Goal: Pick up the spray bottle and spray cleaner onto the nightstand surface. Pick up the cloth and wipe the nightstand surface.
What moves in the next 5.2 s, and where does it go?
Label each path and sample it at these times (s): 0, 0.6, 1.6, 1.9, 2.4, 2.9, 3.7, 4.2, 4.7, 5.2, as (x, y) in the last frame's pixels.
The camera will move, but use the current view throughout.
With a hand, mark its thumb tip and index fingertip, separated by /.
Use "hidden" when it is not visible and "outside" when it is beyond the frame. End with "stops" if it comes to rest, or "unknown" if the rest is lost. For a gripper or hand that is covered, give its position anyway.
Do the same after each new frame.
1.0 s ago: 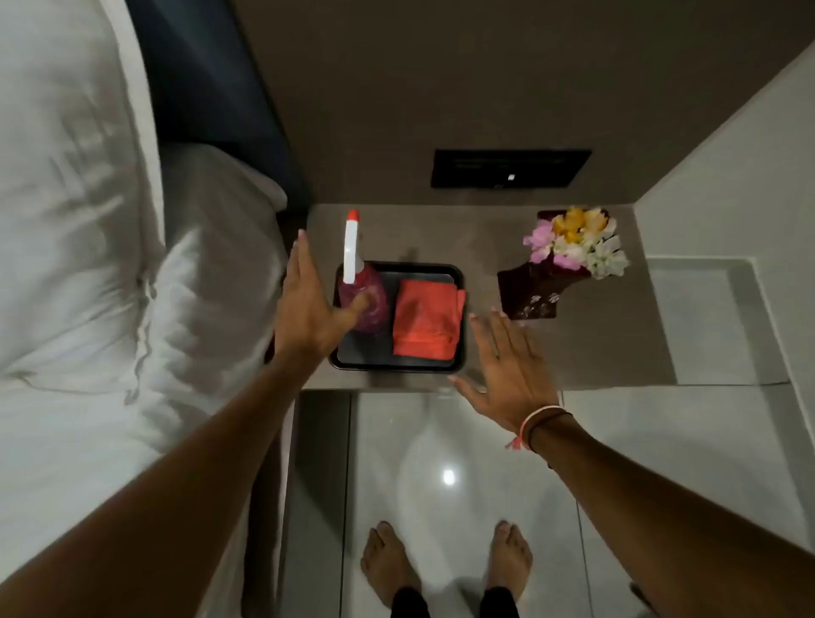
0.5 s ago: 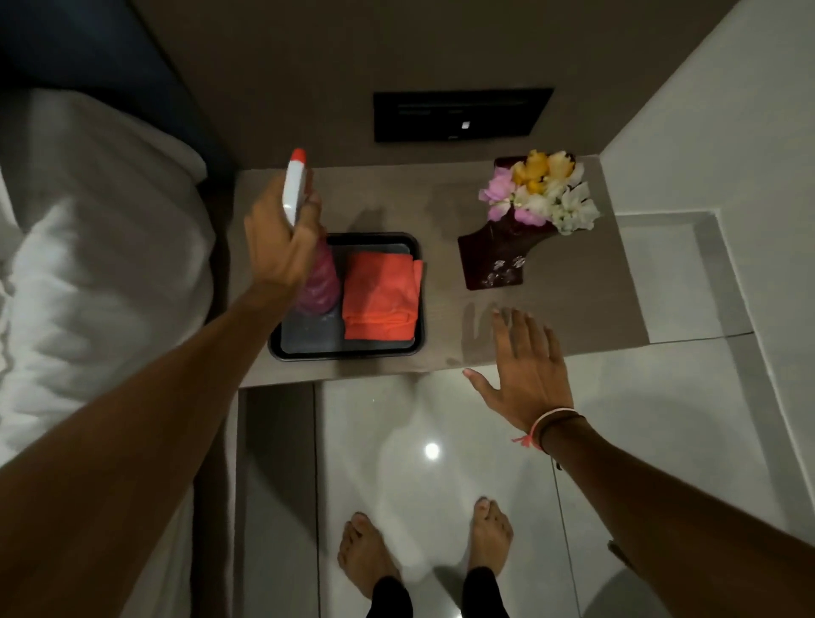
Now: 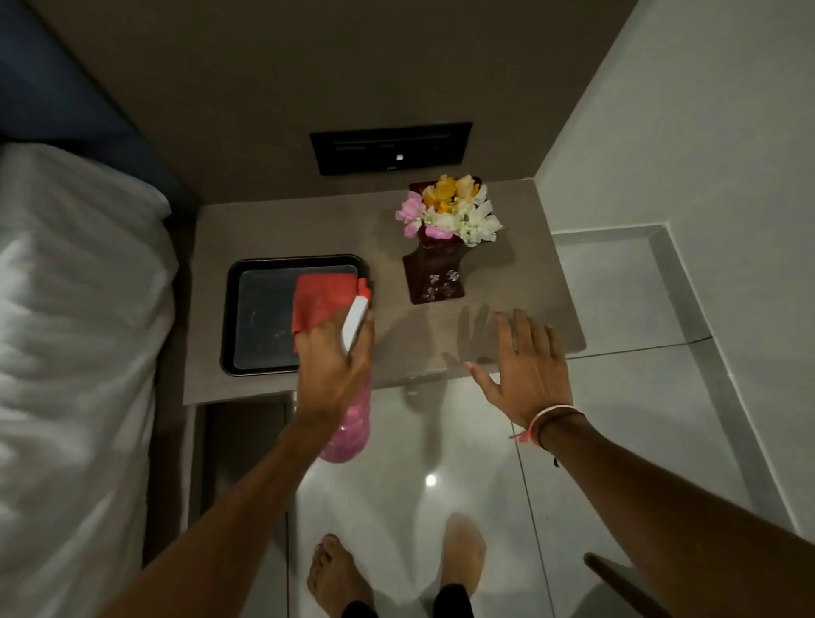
pink spray bottle: (349, 395) (417, 423) (206, 275) (205, 281) (202, 224) stops
folded red cloth: (323, 303) (323, 303) (323, 303) (323, 310) (317, 310) (395, 332) (501, 277) (444, 269) (454, 245) (441, 319)
dark red vase with flowers: (439, 247) (439, 247) (439, 247) (439, 247) (439, 247) (439, 247) (443, 239) (441, 215) (435, 216) (441, 221)
left hand: (369, 316)/(362, 328) (436, 335)/(435, 356) (197, 205)/(211, 232) (201, 219)/(213, 238) (211, 246)/(167, 212) (332, 223)/(275, 153) (486, 200)/(495, 156) (480, 189)/(489, 152) stops
right hand: (472, 362)/(505, 316) (495, 358)/(523, 310) (358, 329)/(383, 304) (329, 310)/(359, 310) (312, 317)/(340, 309) (381, 348)/(401, 328) (482, 304)/(494, 276) (429, 286)/(444, 256) (454, 269)/(464, 236) (425, 343)/(433, 308)

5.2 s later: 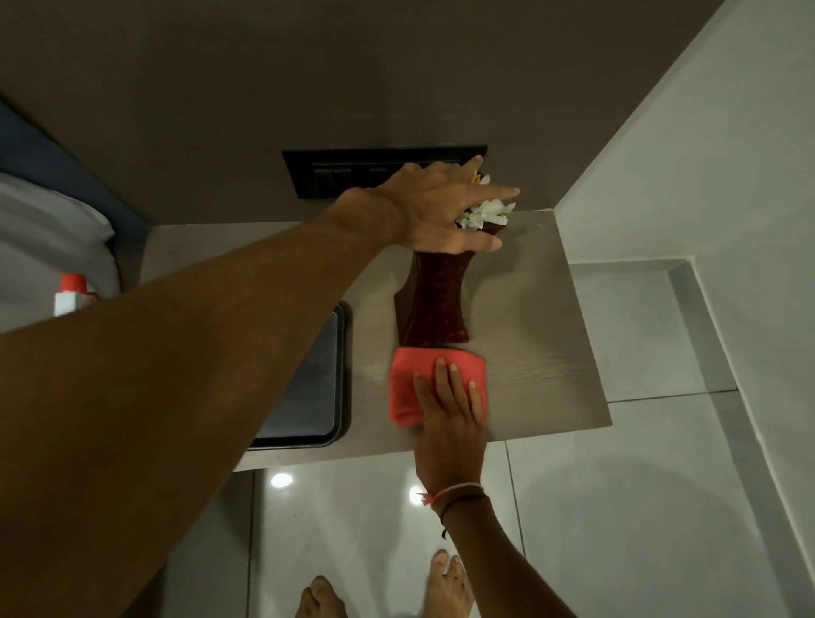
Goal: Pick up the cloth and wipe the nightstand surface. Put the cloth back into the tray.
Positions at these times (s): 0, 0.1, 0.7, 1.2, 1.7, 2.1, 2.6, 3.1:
folded red cloth: (437, 385) (452, 380) (433, 385) (442, 338) (454, 391) (513, 396) (402, 427) (297, 374)
dark red vase with flowers: (443, 270) (441, 272) (441, 272) (442, 270) (440, 276) (448, 317) (431, 303) (431, 303)
left hand: (496, 246)/(514, 188) (496, 248)/(514, 188) (497, 250)/(514, 189) (496, 245)/(511, 188) (497, 254)/(513, 193) (502, 310)/(522, 233) (324, 353)/(329, 366) (270, 390)/(272, 370)
right hand: (415, 415)/(428, 372) (443, 399)/(462, 366) (416, 420)/(423, 375) (411, 365)/(431, 329) (442, 426)/(455, 388) (511, 415)/(538, 375) (434, 430)/(422, 403) (333, 382)/(332, 355)

